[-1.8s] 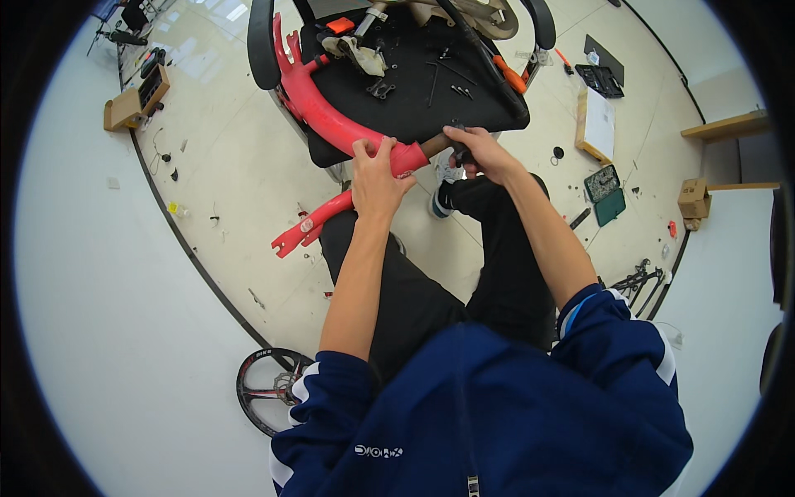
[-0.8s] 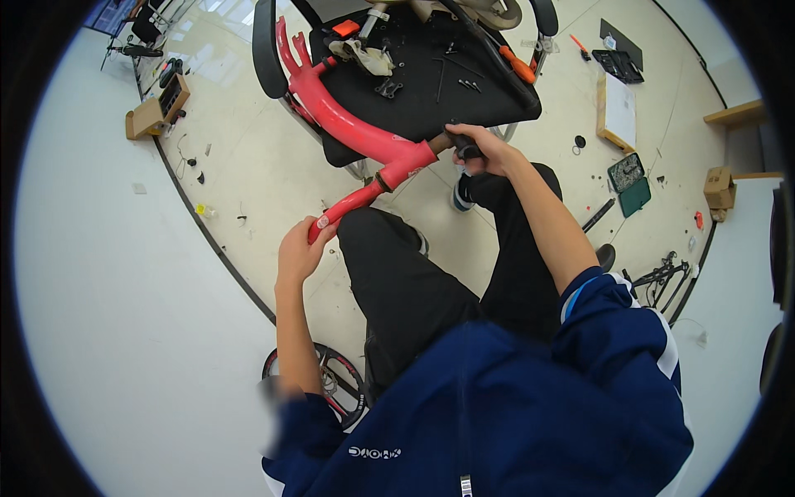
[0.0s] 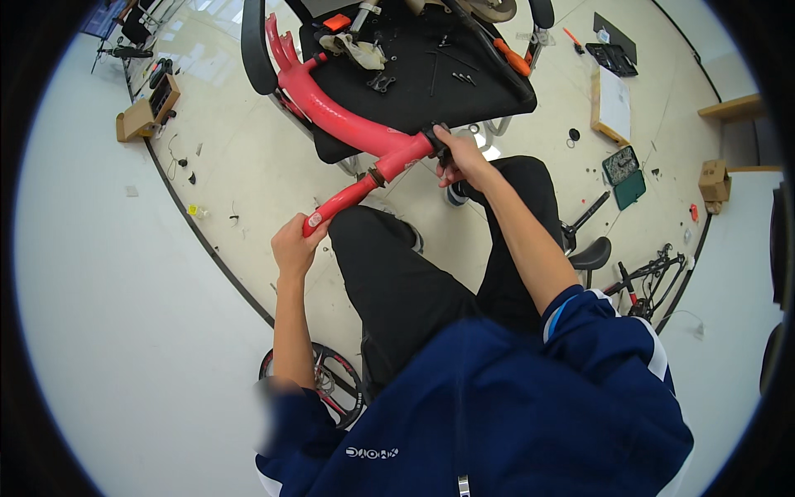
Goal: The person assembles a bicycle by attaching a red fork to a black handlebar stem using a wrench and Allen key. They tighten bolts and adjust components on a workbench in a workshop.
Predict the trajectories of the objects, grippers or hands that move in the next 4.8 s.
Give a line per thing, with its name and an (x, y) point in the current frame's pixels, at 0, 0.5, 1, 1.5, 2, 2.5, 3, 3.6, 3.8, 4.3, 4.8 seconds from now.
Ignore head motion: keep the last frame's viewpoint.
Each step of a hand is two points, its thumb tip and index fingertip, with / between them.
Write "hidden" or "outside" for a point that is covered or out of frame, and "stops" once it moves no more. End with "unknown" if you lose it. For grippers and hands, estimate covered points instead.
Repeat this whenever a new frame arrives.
black handlebar stem: (436, 140) (443, 143) (442, 135) (442, 135) (441, 131) (439, 128) (427, 133) (425, 128) (429, 130) (434, 127) (431, 133)
black handlebar: (466, 17) (466, 17) (466, 17) (470, 23) (452, 41) (438, 55) (416, 111) (425, 107) (420, 114) (436, 118) (432, 121)
left hand: (328, 221)/(308, 230) (331, 212)/(312, 221) (332, 212)/(320, 216) (411, 182)/(403, 158) (451, 149)/(455, 115) (446, 141)/(432, 121) (441, 138)/(424, 128) (439, 132)/(423, 126) (441, 135)/(424, 121) (447, 131)/(430, 115) (443, 140)/(426, 122)
right hand: (436, 127)/(434, 158) (434, 125)/(454, 154) (491, 101)/(496, 111) (497, 82)/(511, 72) (500, 97)/(508, 83) (496, 93)/(506, 78) (477, 175)/(482, 167) (484, 173)/(496, 182) (487, 187)/(489, 194) (499, 187)/(486, 198) (487, 193)/(478, 201)

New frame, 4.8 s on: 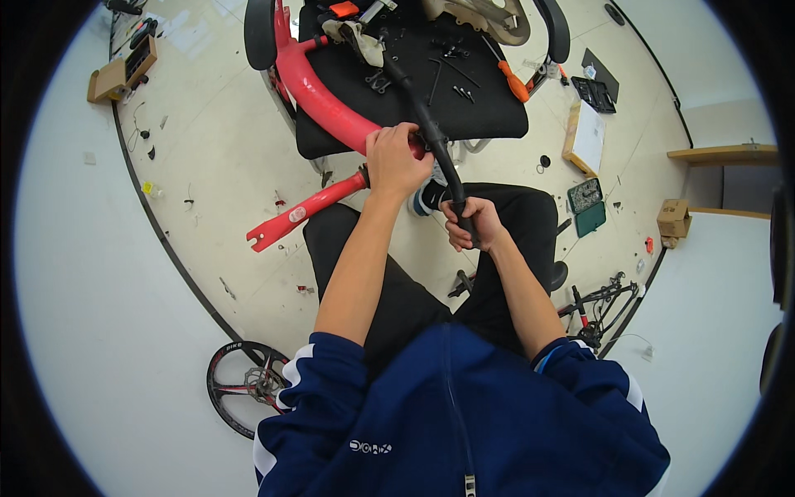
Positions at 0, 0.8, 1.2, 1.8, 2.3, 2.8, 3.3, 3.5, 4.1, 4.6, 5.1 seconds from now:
red bicycle fork: (313, 205) (314, 202) (311, 202) (303, 202) (313, 205) (316, 209) (317, 205) (319, 201) stops
black stem faceplate: (378, 82) (378, 82) (378, 82) (366, 83) (442, 144) stops
small stem bolt: (471, 97) (471, 97) (471, 97) (471, 97) (471, 97) (471, 97) (471, 97) (471, 97) (461, 88) (446, 131) (439, 133)
left hand: (429, 152)/(416, 131) (431, 165)/(434, 128) (429, 167)/(435, 139) (432, 166)/(438, 135) (431, 163)/(433, 127) (430, 162)/(421, 125) (431, 162)/(424, 135) stops
right hand: (466, 211)/(455, 218) (447, 181)/(436, 199) (442, 127)/(442, 115) (376, 91)/(368, 83) (450, 148)/(443, 133) (436, 145)/(439, 131) (440, 145)/(439, 139) (450, 119)/(449, 121) (455, 91)/(455, 85) (448, 136)/(445, 127) (440, 134)/(450, 132)

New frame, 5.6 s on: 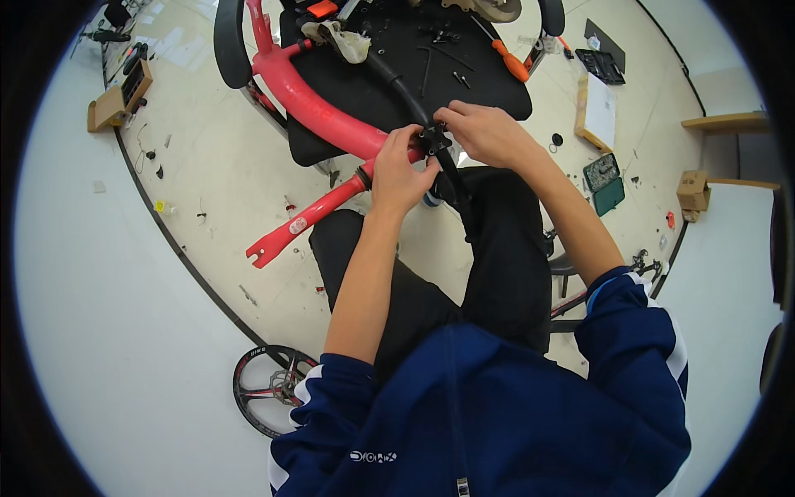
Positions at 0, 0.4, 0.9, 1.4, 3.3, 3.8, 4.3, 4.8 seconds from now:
small stem bolt: (465, 82) (465, 82) (471, 81) (453, 140) hidden hidden hidden hidden
small stem bolt: (456, 77) (456, 77) (456, 77) (456, 77) (426, 131) (423, 137) hidden hidden
right hand: (453, 130)/(446, 118) (446, 123)/(447, 117) (470, 83)/(470, 76) (461, 143)/(462, 138) (437, 131)/(433, 120) (434, 138)/(432, 132) stops

